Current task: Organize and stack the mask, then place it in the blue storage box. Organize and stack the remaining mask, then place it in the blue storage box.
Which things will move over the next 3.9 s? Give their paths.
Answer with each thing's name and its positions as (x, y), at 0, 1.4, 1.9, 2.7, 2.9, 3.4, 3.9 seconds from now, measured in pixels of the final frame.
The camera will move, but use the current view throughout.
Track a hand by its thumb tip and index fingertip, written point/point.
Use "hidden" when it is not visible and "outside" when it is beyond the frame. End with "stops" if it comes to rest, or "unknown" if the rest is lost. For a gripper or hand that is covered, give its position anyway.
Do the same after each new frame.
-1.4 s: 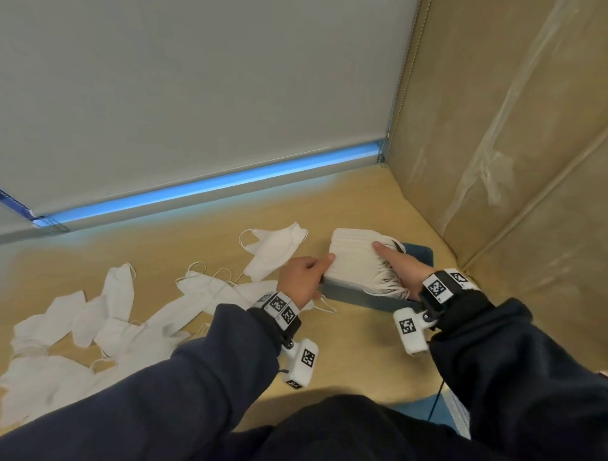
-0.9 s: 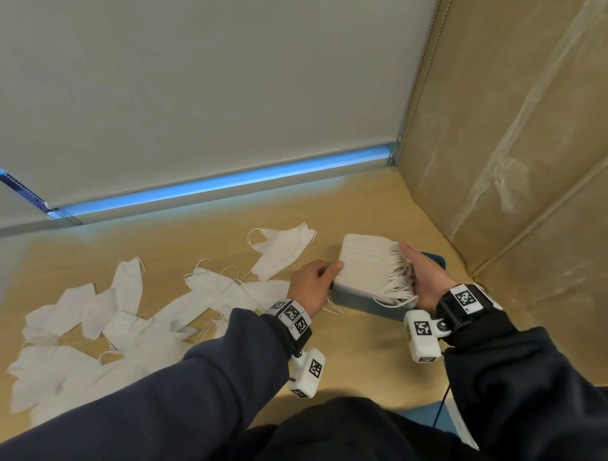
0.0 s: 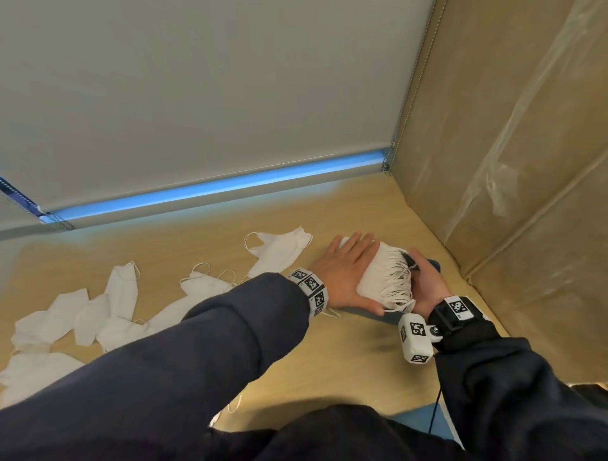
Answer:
white face mask: hidden (215, 373) (209, 382) (209, 373) (189, 364) (170, 308) (147, 313)
white face mask: hidden hidden hidden (53, 416) (53, 416) (73, 386) (53, 346)
left hand: (382, 310)/(374, 242) (163, 337)/(166, 329) (120, 393)/(115, 359) (55, 346)/(59, 336) (55, 380)/(55, 372) (75, 384)/(88, 371) (29, 309)/(90, 310)
right hand: (408, 248)/(381, 265) (306, 262)/(300, 258) (219, 368)/(211, 351) (213, 347)/(205, 337) (206, 338)/(202, 336) (177, 314)/(173, 303) (145, 324)/(145, 314)

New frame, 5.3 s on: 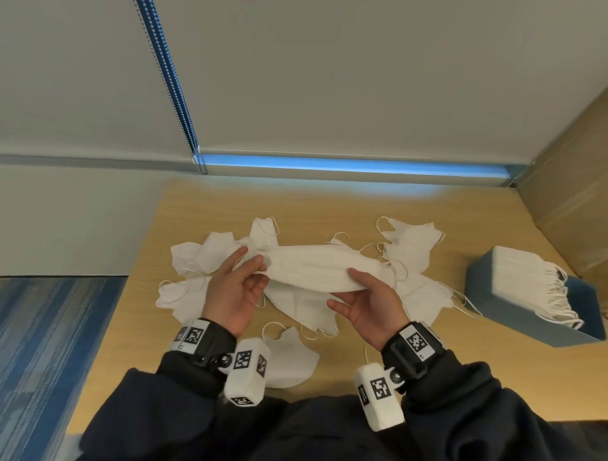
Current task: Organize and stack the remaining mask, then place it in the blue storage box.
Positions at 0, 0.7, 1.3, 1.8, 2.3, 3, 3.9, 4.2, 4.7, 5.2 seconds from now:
white face mask: (321, 268) (396, 375) (357, 373) stops
white face mask: (313, 268) (396, 375) (357, 373) stops
white face mask: (285, 298) (285, 298) (285, 298) (289, 296) (269, 282) (335, 264) (367, 275) (384, 295) (405, 316) (456, 289)
white face mask: (423, 304) (423, 304) (415, 329) (424, 295) (390, 284) (365, 269) (372, 276) (391, 296) (412, 318) (465, 293)
left hand: (262, 261)/(246, 249) (305, 365)/(303, 352) (271, 314)/(276, 318) (280, 296)/(282, 294) (262, 267)/(267, 265) (336, 278)/(330, 272) (278, 279)/(280, 264) (261, 301)/(260, 276) (329, 321)/(330, 315) (448, 313)/(447, 251)
right hand: (347, 272)/(340, 267) (461, 352)/(468, 361) (426, 336)/(415, 313) (431, 296)/(435, 299) (391, 275)/(385, 273) (353, 275)/(344, 261) (399, 273)/(391, 268) (477, 270)/(494, 282) (458, 273)/(477, 287) (494, 218)/(507, 248)

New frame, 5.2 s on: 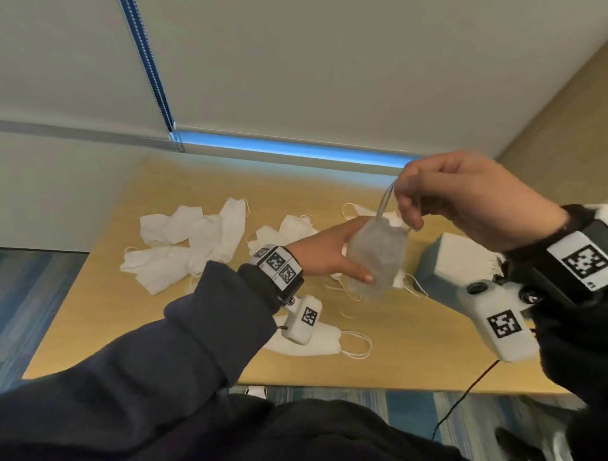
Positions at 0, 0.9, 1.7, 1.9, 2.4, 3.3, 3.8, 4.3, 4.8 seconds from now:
white face mask: (377, 253) (314, 269) (295, 333) (296, 333) (295, 329) (298, 312) stops
white face mask: (377, 253) (314, 269) (295, 333) (296, 333) (295, 329) (298, 312) stops
white face mask: (231, 226) (231, 226) (231, 226) (231, 226) (231, 226) (229, 221) (239, 206) (271, 224) (305, 243)
white face mask: (325, 252) (325, 252) (325, 252) (325, 252) (325, 252) (330, 256) (356, 255) (345, 216) (313, 224)
left hand: (376, 278)/(383, 226) (209, 239)/(201, 250) (235, 313)/(234, 315) (238, 301)/(233, 300) (264, 344)/(280, 308) (241, 248)/(223, 231) (233, 209)/(231, 217) (262, 228)/(267, 228) (300, 241)/(298, 233)
right hand: (396, 184)/(403, 209) (406, 276)/(402, 276) (366, 335)/(365, 330) (370, 320)/(371, 321) (321, 351)/(310, 307) (344, 272)/(343, 250) (378, 264)/(373, 251) (349, 251)/(347, 233) (315, 248)/(305, 242)

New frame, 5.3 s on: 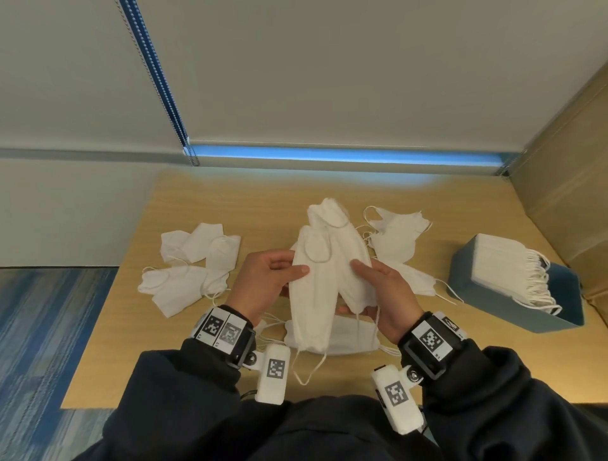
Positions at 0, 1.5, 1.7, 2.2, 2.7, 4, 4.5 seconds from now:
white face mask: (313, 288) (333, 279) (303, 271) (330, 313) (337, 337) (330, 334) (330, 334)
white face mask: (346, 252) (333, 279) (303, 271) (330, 313) (337, 337) (330, 334) (330, 334)
white face mask: (412, 278) (412, 278) (412, 278) (412, 278) (412, 278) (412, 278) (399, 251)
left hand: (305, 268)/(307, 261) (265, 223)/(269, 235) (232, 213)/(226, 233) (245, 305)/(240, 305) (266, 319)/(262, 319) (309, 333)/(297, 323) (183, 275)/(190, 267)
right hand: (351, 263)/(342, 264) (353, 297)/(345, 289) (365, 304)/(362, 306) (410, 312)/(411, 294) (400, 325)/(400, 315) (360, 302)/(368, 286) (402, 264)/(407, 254)

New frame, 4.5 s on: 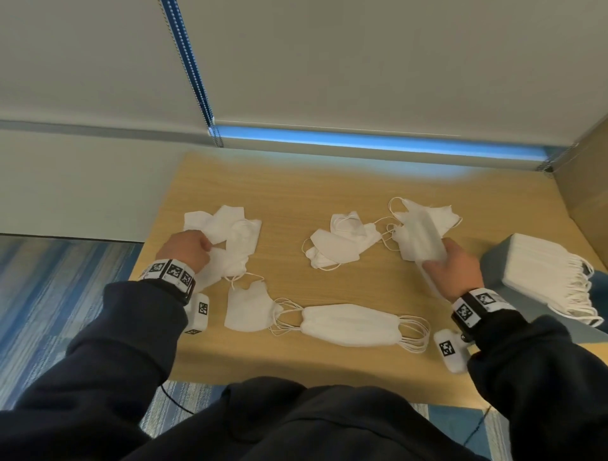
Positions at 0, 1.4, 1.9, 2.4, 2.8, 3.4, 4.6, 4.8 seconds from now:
white face mask: (426, 247) (376, 270) (381, 273) (388, 272) (380, 267) (390, 250) (363, 277) (365, 278)
white face mask: (204, 266) (269, 224) (284, 236) (276, 218) (328, 237) (315, 236) (365, 278) (366, 279)
left hand: (204, 256)/(211, 249) (271, 220)/(256, 221) (266, 235)/(264, 226) (263, 225)/(261, 221) (312, 241)/(314, 236) (322, 241)/(321, 235) (335, 300)/(332, 300) (297, 260)/(300, 266)
right hand: (427, 260)/(434, 250) (386, 266)/(374, 260) (382, 281)/(393, 254) (392, 280)/(385, 268) (383, 277)/(379, 261) (379, 265)/(372, 258) (395, 267)/(390, 263) (400, 276)/(395, 271)

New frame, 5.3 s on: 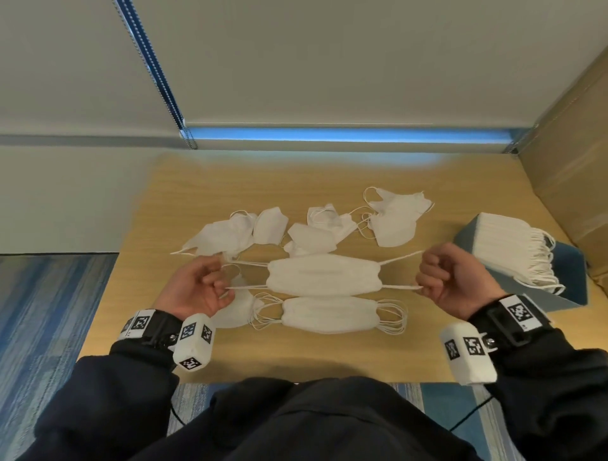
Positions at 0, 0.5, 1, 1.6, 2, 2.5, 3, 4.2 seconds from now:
white face mask: (324, 275) (331, 309) (328, 312) (333, 306) stops
white face mask: (324, 275) (331, 309) (328, 312) (333, 306) stops
white face mask: (396, 216) (396, 216) (396, 216) (396, 216) (398, 218) (395, 217) (390, 224) (348, 250)
white face mask: (333, 223) (333, 223) (333, 223) (333, 223) (333, 223) (320, 227) (302, 227) (289, 241)
folded white cone mask: (311, 240) (311, 240) (311, 240) (311, 240) (301, 236) (269, 193) stops
left hand: (225, 258)/(209, 268) (262, 298)/(262, 301) (303, 341)/(323, 288) (318, 307)/(313, 279) (298, 237)/(299, 233) (311, 238)/(308, 226) (294, 235)/(289, 233) (282, 254)/(282, 242)
right hand: (424, 254)/(438, 262) (403, 301)/(400, 297) (354, 339)/(341, 289) (349, 286)/(353, 262) (390, 242)/(385, 242) (392, 237)/(382, 228) (378, 214)/(384, 208) (364, 249)/(360, 239)

